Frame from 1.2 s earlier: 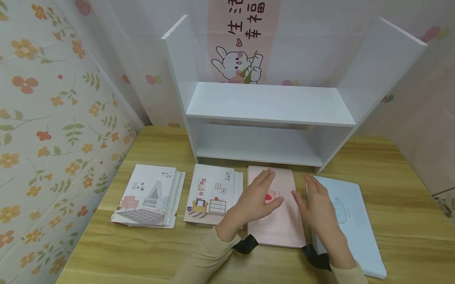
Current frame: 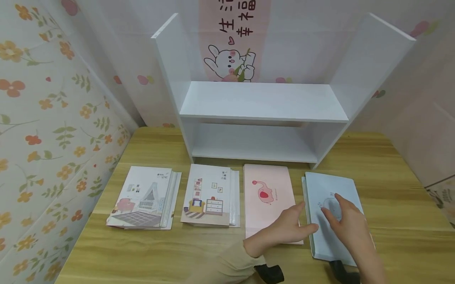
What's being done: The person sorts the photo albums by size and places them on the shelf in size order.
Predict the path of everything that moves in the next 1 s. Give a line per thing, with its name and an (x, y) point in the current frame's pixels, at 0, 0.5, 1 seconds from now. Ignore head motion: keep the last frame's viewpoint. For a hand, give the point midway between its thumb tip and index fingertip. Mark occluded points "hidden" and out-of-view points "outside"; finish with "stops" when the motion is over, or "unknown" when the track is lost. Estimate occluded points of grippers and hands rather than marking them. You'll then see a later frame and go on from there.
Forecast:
left hand: (314, 214) (326, 220) (330, 227)
right hand: (334, 204) (351, 216) (362, 224)

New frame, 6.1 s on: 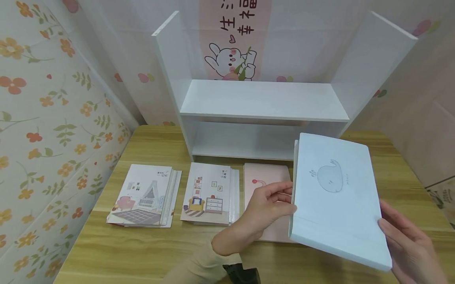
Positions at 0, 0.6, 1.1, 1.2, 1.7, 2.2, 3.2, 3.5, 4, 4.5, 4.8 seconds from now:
stack of light blue whale photo albums: (336, 195) (309, 188) (285, 184) (280, 184) (259, 180) (243, 176) (232, 155) (234, 146) (232, 135) (229, 123) (226, 116)
left hand: (298, 197) (273, 195) (249, 194) (245, 194) (224, 195) (207, 193) (192, 175) (192, 165) (191, 150) (190, 135) (189, 127)
right hand: (382, 212) (354, 201) (326, 193) (321, 192) (298, 186) (283, 181) (276, 161) (277, 153) (273, 139) (268, 126) (263, 120)

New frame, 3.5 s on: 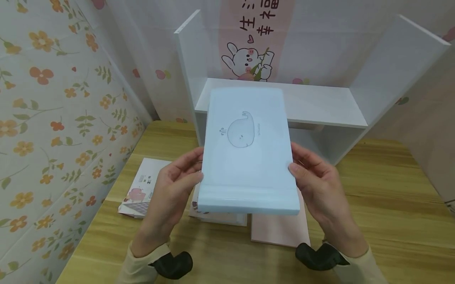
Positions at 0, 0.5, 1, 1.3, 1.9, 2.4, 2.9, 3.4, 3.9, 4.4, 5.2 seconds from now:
stack of light blue whale photo albums: (247, 146) (246, 135) (244, 123) (240, 116) (237, 110) (234, 107) (232, 102) stops
left hand: (205, 162) (205, 147) (205, 133) (204, 125) (202, 116) (201, 112) (201, 120) (202, 118) (203, 117) (202, 118) (205, 140)
right hand: (292, 156) (288, 141) (283, 128) (278, 121) (271, 115) (269, 117) (265, 126) (262, 124) (262, 123) (264, 124) (271, 136)

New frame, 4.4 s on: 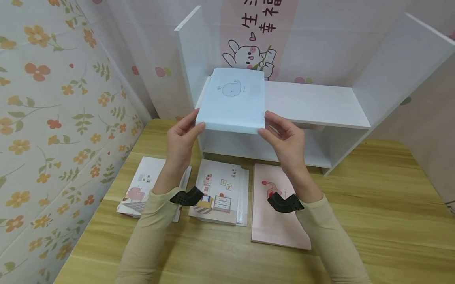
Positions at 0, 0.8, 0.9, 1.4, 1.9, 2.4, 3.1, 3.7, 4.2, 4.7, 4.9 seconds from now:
left hand: (202, 117) (206, 139) (208, 142) (222, 158) (240, 173) (252, 188) (258, 207) (258, 211) (256, 208) stops
right hand: (266, 123) (272, 136) (272, 139) (275, 152) (280, 165) (283, 179) (296, 200) (307, 213) (310, 212) stops

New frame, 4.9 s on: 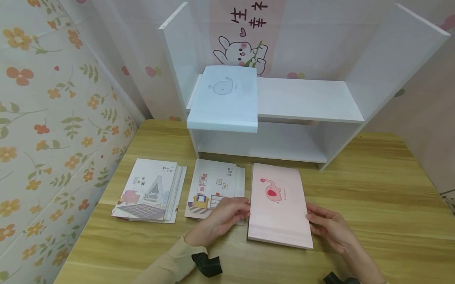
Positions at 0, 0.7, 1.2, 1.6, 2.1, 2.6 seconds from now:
stack of pink elephant photo albums: (279, 204) (283, 207) (282, 206) (284, 208) (286, 209) (294, 210)
left hand: (252, 204) (260, 209) (262, 211) (260, 211) (260, 207) (265, 205)
right hand: (309, 211) (310, 212) (313, 214) (313, 215) (317, 217) (328, 223)

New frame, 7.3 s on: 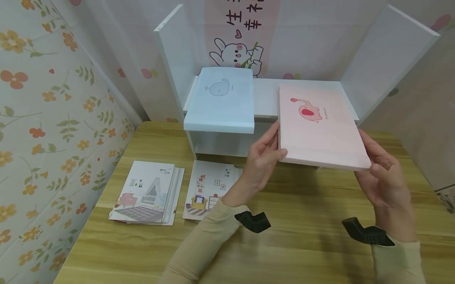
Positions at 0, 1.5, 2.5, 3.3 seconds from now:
stack of pink elephant photo albums: (318, 123) (317, 103) stops
left hand: (286, 136) (290, 128) (287, 134) (277, 154)
right hand: (366, 147) (363, 134) (361, 141) (330, 169)

